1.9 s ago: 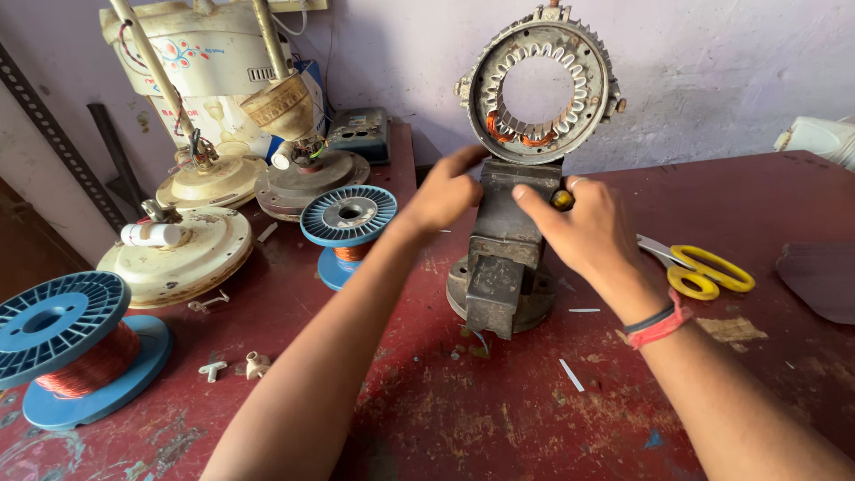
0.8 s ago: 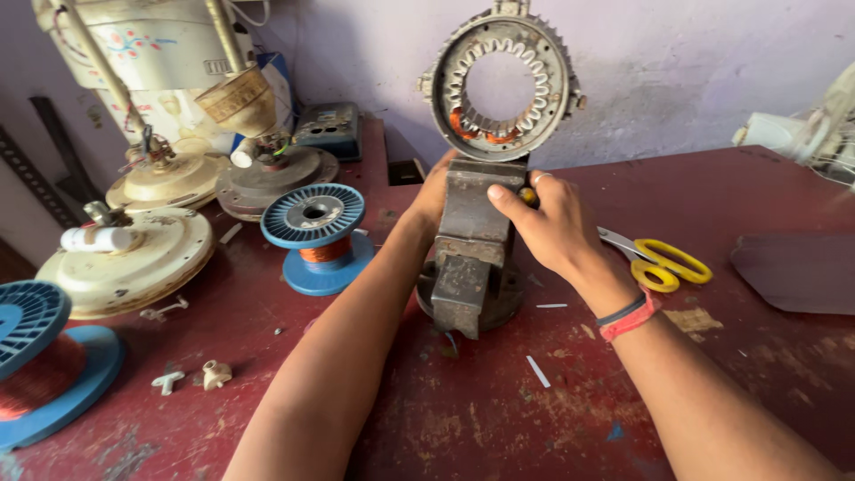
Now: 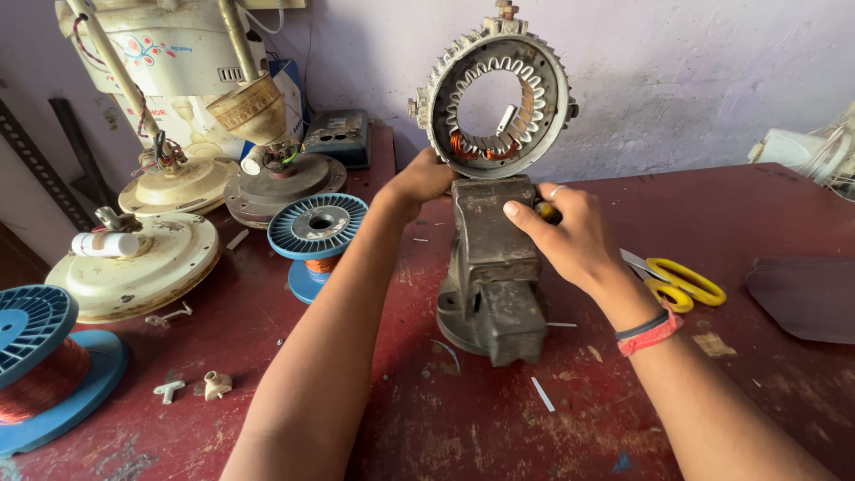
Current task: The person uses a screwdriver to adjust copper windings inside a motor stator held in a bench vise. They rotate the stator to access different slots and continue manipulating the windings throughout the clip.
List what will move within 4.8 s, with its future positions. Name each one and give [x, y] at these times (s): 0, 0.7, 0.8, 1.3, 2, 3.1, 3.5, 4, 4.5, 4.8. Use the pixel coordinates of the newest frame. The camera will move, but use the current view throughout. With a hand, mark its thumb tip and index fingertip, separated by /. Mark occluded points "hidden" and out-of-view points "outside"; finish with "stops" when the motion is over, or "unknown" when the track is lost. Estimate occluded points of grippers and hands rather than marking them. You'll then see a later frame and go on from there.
yellow screwdriver: [545, 211] [737, 37] [736, 42] [609, 66] [527, 102] [572, 185] [562, 209] [567, 181] [627, 133] [633, 137]
left hand: [469, 173]/[469, 164] [495, 146]/[464, 122] [499, 146]/[465, 118] [502, 148]/[474, 122] [502, 149]/[462, 121] [501, 152]/[464, 120] [504, 151]/[464, 122] [502, 153]/[469, 121] stops
right hand: [512, 208]/[528, 213] outside outside [694, 11]/[638, 69] [548, 12]/[553, 77] [575, 152]/[581, 173] [554, 197]/[550, 205] [515, 153]/[525, 141] [570, 138]/[571, 123] [574, 141]/[571, 129]

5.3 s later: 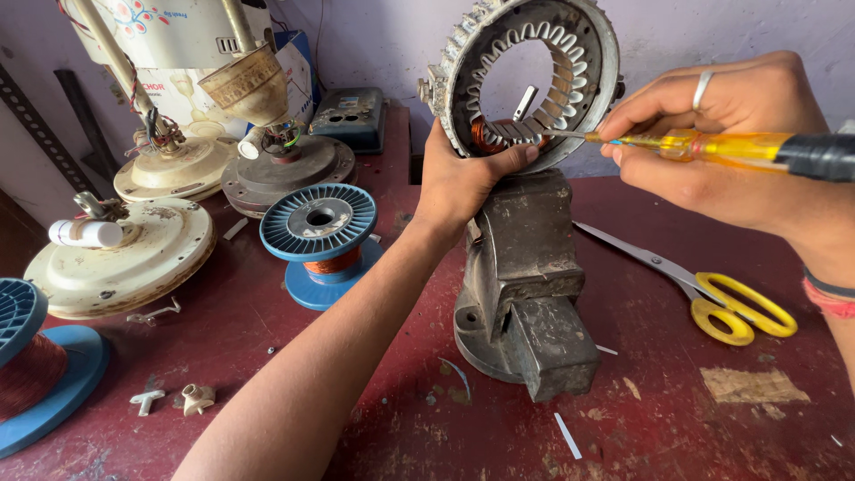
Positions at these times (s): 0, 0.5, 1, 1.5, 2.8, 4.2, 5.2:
yellow screwdriver: [701, 147] [693, 158] [689, 166] [671, 182] [621, 183] [632, 183] [644, 143]
right hand: [626, 149]/[613, 134] [612, 149]/[614, 143] [613, 153]/[621, 151] [607, 154]/[608, 147] [571, 151]/[582, 151] [578, 144]/[584, 148] [576, 149]/[586, 131]

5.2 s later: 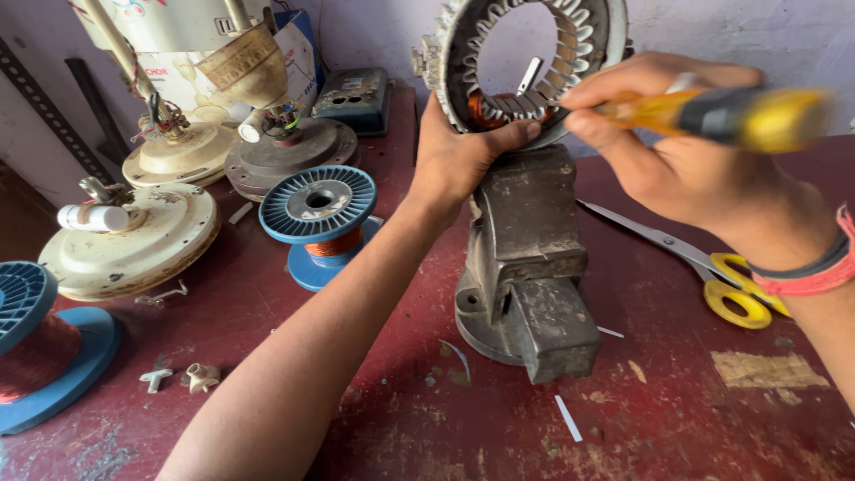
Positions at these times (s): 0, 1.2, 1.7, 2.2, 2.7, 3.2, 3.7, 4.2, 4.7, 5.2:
yellow screwdriver: [648, 112] outside outside [627, 27] [649, 44] [625, 15] [605, 7] [561, 7] [702, 120] [813, 0]
right hand: [576, 121]/[586, 102] outside/[569, 14] [533, 10]/[560, 12] [581, 39]/[586, 50] [604, 63]/[603, 73] [582, 30]/[593, 47] [556, 33]/[572, 33] [540, 38]/[558, 50] [627, 115]/[643, 107] outside

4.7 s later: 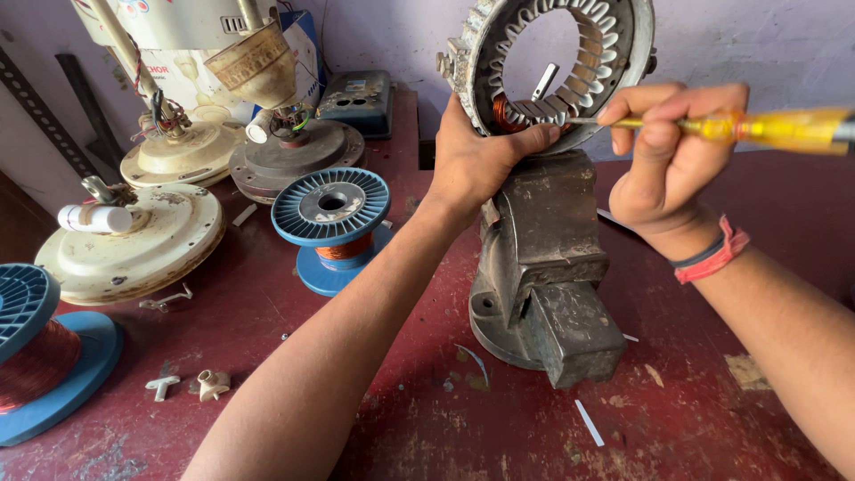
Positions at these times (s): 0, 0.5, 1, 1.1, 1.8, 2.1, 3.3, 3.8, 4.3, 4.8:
yellow screwdriver: [728, 128] [837, 14] [648, 11] [650, 13] hidden hidden outside outside [661, 16] [698, 63]
right hand: [654, 122]/[666, 114] [822, 10]/[800, 6] [653, 74]/[586, 53] [615, 99]/[567, 66] [569, 131]/[549, 94] [569, 128]/[552, 98] outside/[647, 20] [620, 25]/[651, 11] [600, 47]/[646, 27] [600, 108]/[617, 92]

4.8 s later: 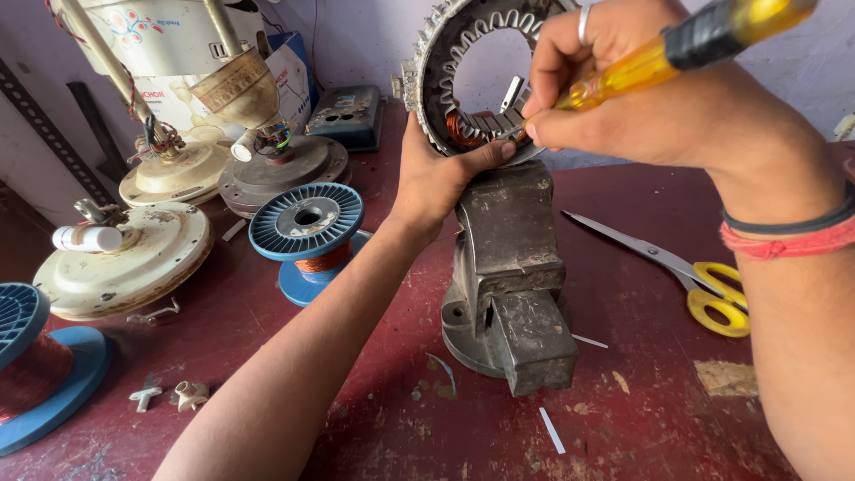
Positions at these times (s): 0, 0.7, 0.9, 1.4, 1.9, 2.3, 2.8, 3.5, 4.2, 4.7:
yellow screwdriver: [621, 77] [616, 83] [600, 149] [555, 232] [547, 221] [541, 201] [556, 210] [723, 162] [808, 133] [590, 196]
motor stator with copper windings: [497, 71] [495, 72] [492, 71] [495, 64] [499, 69] [498, 71] [494, 69] [496, 70] [493, 74] [487, 13]
left hand: [509, 147]/[463, 106] [510, 148]/[470, 104] [510, 151]/[478, 101] [508, 146]/[461, 95] [503, 145]/[465, 99] [504, 146]/[466, 99] [502, 147]/[465, 107] [512, 148]/[470, 109] [507, 152]/[472, 109] [434, 143]/[458, 133]
right hand: [536, 123]/[549, 108] [521, 117]/[533, 110] [526, 161]/[532, 153] [512, 180]/[524, 182] [497, 172]/[502, 173] [492, 163]/[503, 160] [506, 164]/[513, 167] [625, 98]/[626, 117] [740, 98]/[738, 97] [583, 167]/[585, 171]

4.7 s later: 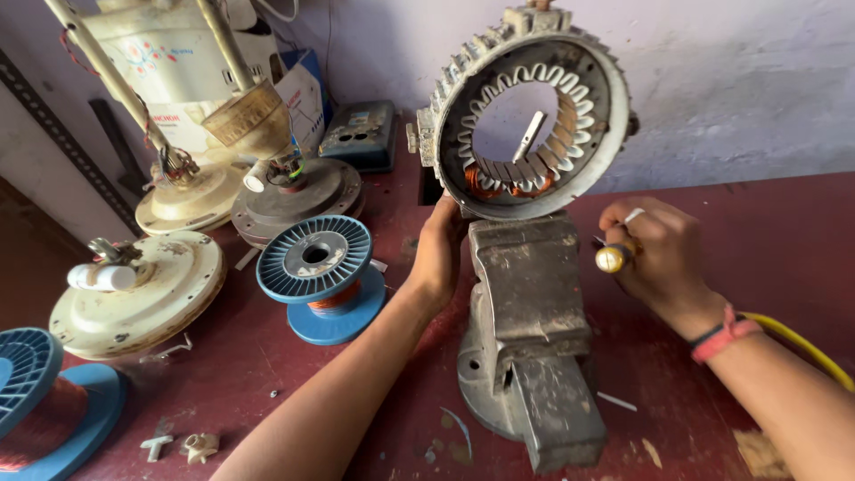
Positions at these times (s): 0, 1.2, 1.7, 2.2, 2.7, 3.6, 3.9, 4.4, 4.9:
yellow screwdriver: [613, 251] [630, 172] [424, 219] [420, 223] [455, 182] outside outside hidden outside
black plastic bag: hidden [440, 131] [440, 131] [440, 131] [427, 120] outside outside outside hidden
left hand: [449, 191]/[473, 177] [447, 259]/[440, 245] [427, 275]/[420, 255] [422, 271]/[418, 253] [426, 262]/[422, 245] [430, 257]/[421, 265] [399, 215]/[410, 202] [756, 324]/[572, 272] [458, 143]/[461, 125]
right hand: [606, 221]/[608, 225] [584, 165]/[577, 172] [425, 234]/[411, 238] [415, 236]/[410, 244] [435, 178]/[431, 185] outside outside unknown

